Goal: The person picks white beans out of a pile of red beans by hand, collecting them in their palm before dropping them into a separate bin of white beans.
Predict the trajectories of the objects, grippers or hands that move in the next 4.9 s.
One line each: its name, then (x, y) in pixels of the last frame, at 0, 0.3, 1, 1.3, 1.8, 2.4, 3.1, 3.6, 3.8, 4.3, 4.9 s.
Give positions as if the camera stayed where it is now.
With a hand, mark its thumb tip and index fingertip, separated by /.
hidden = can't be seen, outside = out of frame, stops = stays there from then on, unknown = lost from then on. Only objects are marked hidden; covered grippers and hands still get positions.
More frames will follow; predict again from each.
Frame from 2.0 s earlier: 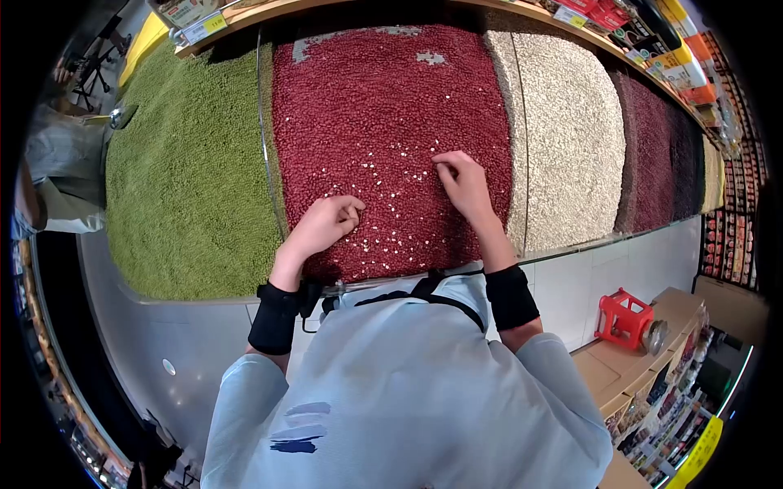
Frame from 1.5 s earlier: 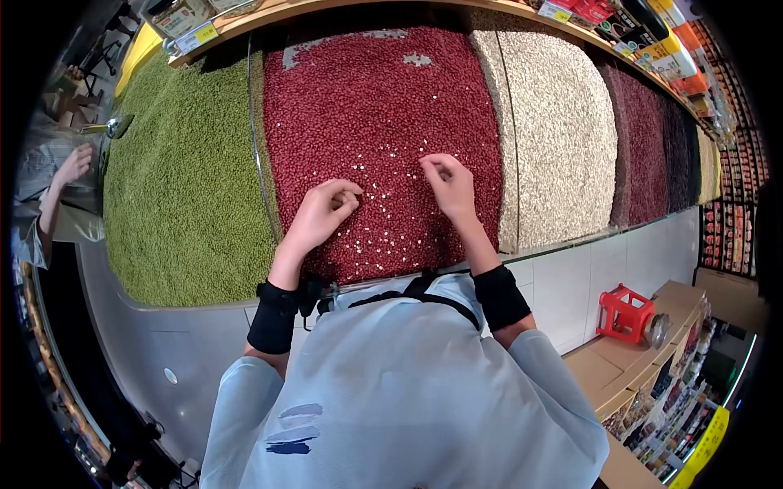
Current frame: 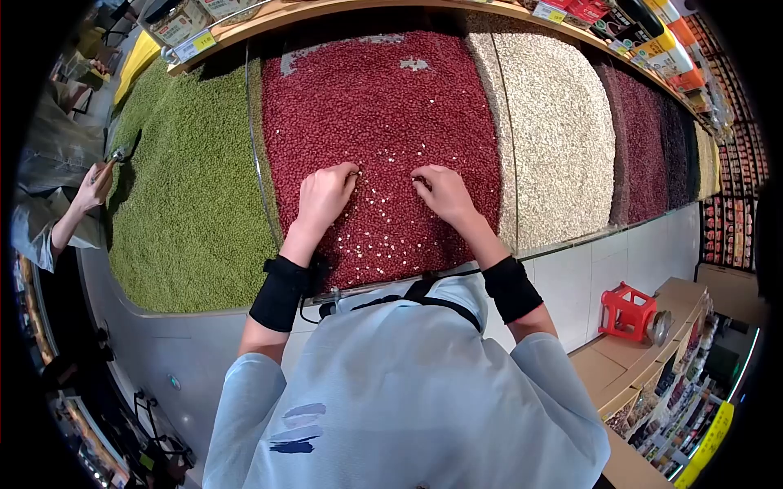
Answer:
left hand: (355, 172)/(353, 165) (355, 176)/(354, 168) (359, 169)/(358, 164) (357, 172)/(356, 166) (392, 186)/(399, 180) (406, 220)/(414, 225) (390, 218)/(398, 220) (392, 192)/(399, 186) (387, 193)/(392, 186) (403, 195)/(408, 182) (401, 183)/(408, 174)
right hand: (416, 180)/(415, 173) (415, 176)/(417, 174) (417, 169)/(397, 168) (421, 172)/(401, 171) (415, 176)/(387, 178) (552, 149)/(547, 140) (474, 187)/(476, 174) (435, 206)/(420, 186) (460, 188)/(453, 167) (449, 194)/(439, 183) (447, 172)/(419, 167)

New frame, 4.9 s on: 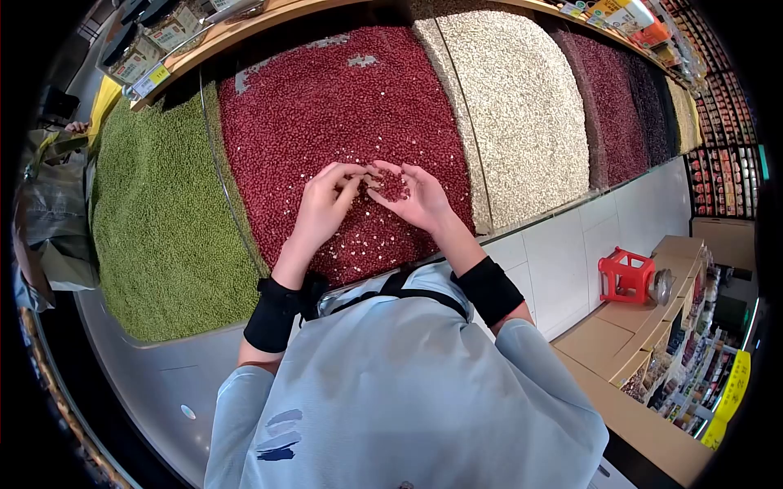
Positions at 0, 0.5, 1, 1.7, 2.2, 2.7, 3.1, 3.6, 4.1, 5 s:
left hand: (357, 178)/(364, 168) (369, 189)/(369, 178) (357, 179)/(359, 170) (388, 192)/(391, 183) (397, 199)/(396, 193) (389, 192)/(386, 188) (388, 211)/(389, 199) (370, 214)/(365, 209) (336, 244)/(332, 245) (320, 217)/(313, 204)
right hand: (405, 160)/(376, 159) (395, 164)/(368, 163) (401, 161)/(385, 158) (400, 201)/(403, 191) (427, 179)/(422, 182) (406, 211)/(408, 202) (405, 194)/(396, 206) (512, 141)/(509, 131) (370, 199)/(367, 193) (444, 163)/(439, 170)

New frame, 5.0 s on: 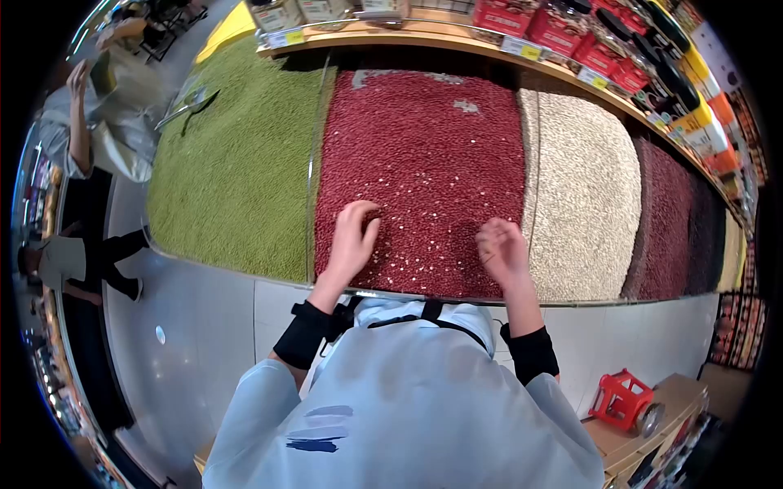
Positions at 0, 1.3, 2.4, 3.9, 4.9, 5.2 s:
left hand: (382, 219)/(381, 205) (439, 185)/(441, 177) (466, 191)/(468, 184) (471, 193)/(473, 186) (431, 202)/(433, 196) (416, 196)/(421, 184)
right hand: (502, 218)/(496, 223) (487, 174)/(487, 172) (498, 189)/(479, 190) (493, 202)/(495, 201) (474, 197)/(455, 200) (463, 190)/(442, 191)

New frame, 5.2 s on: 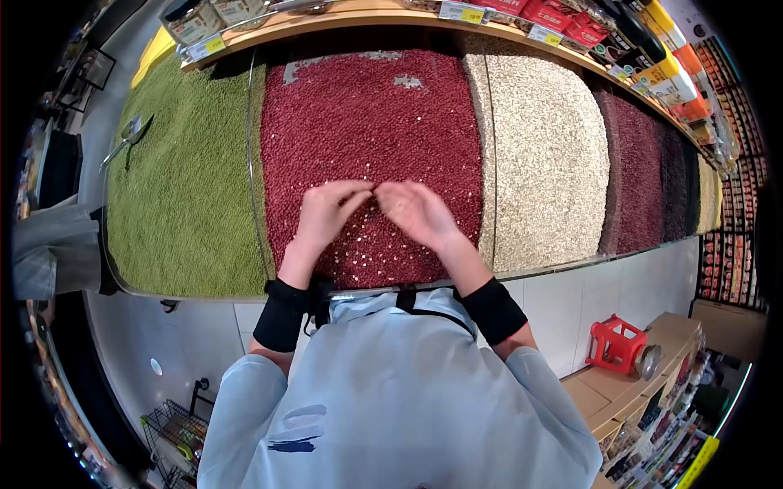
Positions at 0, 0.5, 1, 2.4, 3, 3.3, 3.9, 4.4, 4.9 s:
left hand: (362, 192)/(366, 178) (361, 243)/(356, 234) (350, 243)/(344, 237) (340, 245)/(335, 241) (316, 258)/(310, 253) (320, 264)/(314, 260) (339, 252)/(338, 242) (350, 243)/(345, 241) (349, 242)/(346, 238)
right hand: (414, 176)/(391, 180) (441, 192)/(438, 182) (372, 210)/(374, 204) (364, 227)/(365, 222) (351, 238)/(353, 233) (351, 235)/(353, 233) (388, 230)/(385, 236) (384, 247)/(383, 241) (377, 239)/(381, 236)

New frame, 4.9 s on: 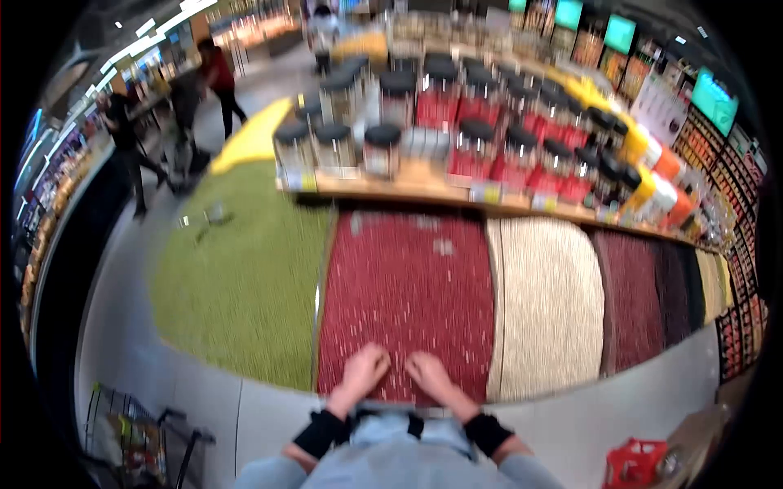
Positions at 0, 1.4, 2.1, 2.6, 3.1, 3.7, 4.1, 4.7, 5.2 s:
left hand: (387, 358)/(385, 355) (403, 391)/(399, 390) (392, 396)/(379, 398) (412, 395)/(402, 392) (412, 376)/(415, 382) (408, 321)/(414, 316) (407, 387)/(394, 388) (409, 364)/(413, 372) (385, 331)/(390, 325)
right hand: (408, 361)/(411, 359) (428, 386)/(416, 383) (414, 395)/(414, 400) (410, 391)/(407, 391) (407, 380)/(400, 379) (432, 328)/(424, 322) (405, 391)/(415, 388) (412, 367)/(401, 371) (453, 329)/(441, 328)

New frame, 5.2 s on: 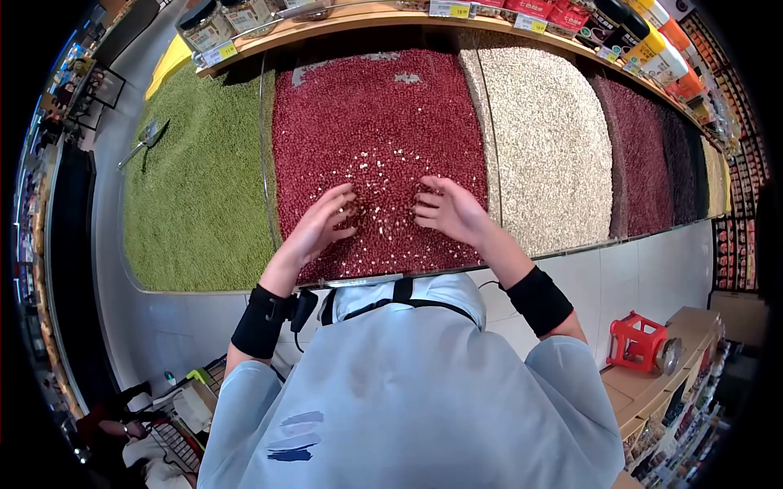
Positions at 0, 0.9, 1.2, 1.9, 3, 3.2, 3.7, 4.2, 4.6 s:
left hand: (342, 191)/(352, 183) (361, 172)/(356, 161) (359, 168)/(355, 160) (362, 166)/(357, 161) (360, 166)/(358, 162) (357, 167)/(356, 162) (362, 165)/(358, 161) (342, 163)/(340, 163) (339, 173)/(337, 172)
right hand: (432, 175)/(419, 177) (384, 166)/(383, 157) (380, 164)/(382, 159) (380, 168)/(382, 162) (385, 162)/(390, 163) (404, 138)/(396, 144) (376, 153)/(379, 150) (366, 158)/(366, 149) (369, 149)/(367, 150)

